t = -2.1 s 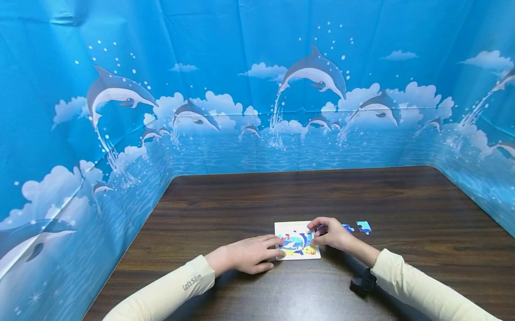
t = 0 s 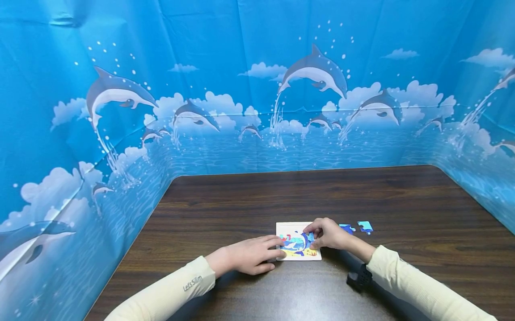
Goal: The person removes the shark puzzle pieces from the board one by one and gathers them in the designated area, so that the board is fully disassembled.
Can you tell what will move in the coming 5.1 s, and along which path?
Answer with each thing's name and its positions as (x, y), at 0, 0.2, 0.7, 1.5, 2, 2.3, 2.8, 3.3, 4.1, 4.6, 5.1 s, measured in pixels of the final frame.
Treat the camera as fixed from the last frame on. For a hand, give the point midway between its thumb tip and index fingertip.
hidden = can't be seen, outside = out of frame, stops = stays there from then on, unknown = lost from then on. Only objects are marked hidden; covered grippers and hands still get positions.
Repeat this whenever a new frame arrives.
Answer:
dark and light blue puzzle piece: (310, 238) (310, 238) (309, 232) (320, 232) (343, 238) (360, 238) (371, 243) stops
right hand: (301, 241) (301, 240) (302, 233) (313, 234) (339, 240) (355, 240) (365, 244) (367, 244) (368, 246) (368, 245) (348, 231)

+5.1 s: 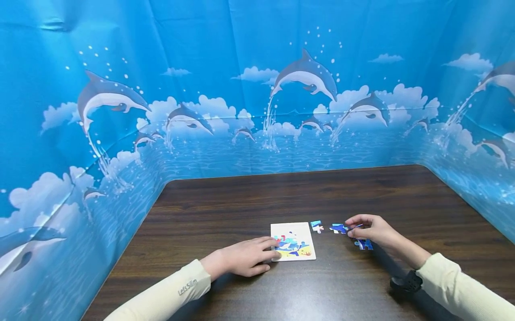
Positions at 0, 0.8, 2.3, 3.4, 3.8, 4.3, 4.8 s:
right hand: (341, 230) (303, 229) (286, 228) (285, 237) stops

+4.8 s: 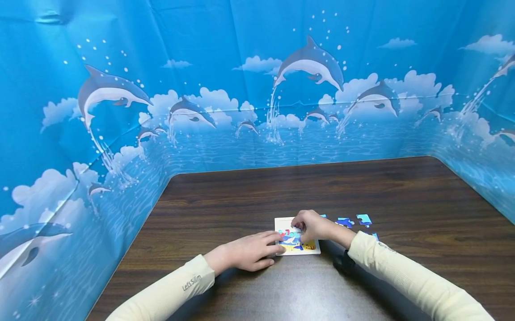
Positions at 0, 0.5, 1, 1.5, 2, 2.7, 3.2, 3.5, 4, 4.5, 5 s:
blue and white center puzzle piece: (296, 236) (296, 237) (296, 236) (296, 234) (297, 232) (299, 230) (314, 221) (329, 224) (343, 235) (350, 241) (349, 244)
right hand: (292, 234) (291, 235) (292, 233) (291, 234) (292, 233) (290, 232) (311, 221) (326, 223) (340, 232) (346, 239) (344, 241)

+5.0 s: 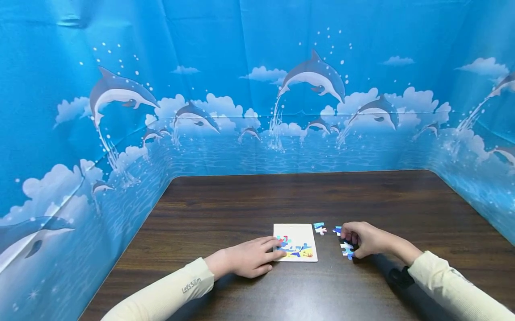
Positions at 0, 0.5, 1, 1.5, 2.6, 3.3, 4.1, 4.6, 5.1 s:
right hand: (343, 247) (310, 237) (279, 229) (278, 232) (279, 243) (280, 242) stops

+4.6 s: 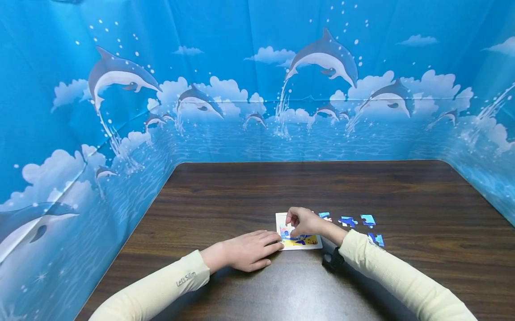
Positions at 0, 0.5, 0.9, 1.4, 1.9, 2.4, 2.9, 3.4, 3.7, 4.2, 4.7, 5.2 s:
red and blue puzzle piece: (286, 230) (285, 229) (288, 229) (288, 226) (309, 218) (331, 228) (332, 239) (333, 241) stops
right hand: (285, 231) (287, 229) (287, 229) (287, 226) (309, 219) (331, 230) (333, 238) (332, 242) (332, 241) (331, 241) (330, 237) (325, 229)

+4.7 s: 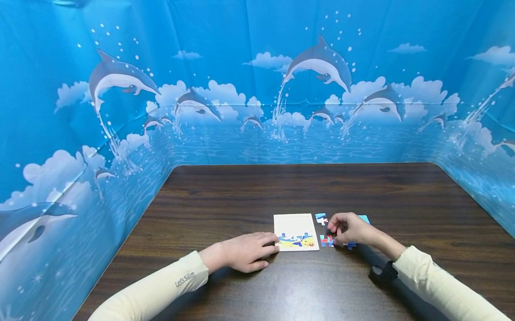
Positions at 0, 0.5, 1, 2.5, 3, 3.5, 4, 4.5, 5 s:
right hand: (326, 236) (322, 228) (314, 235) (303, 240) stops

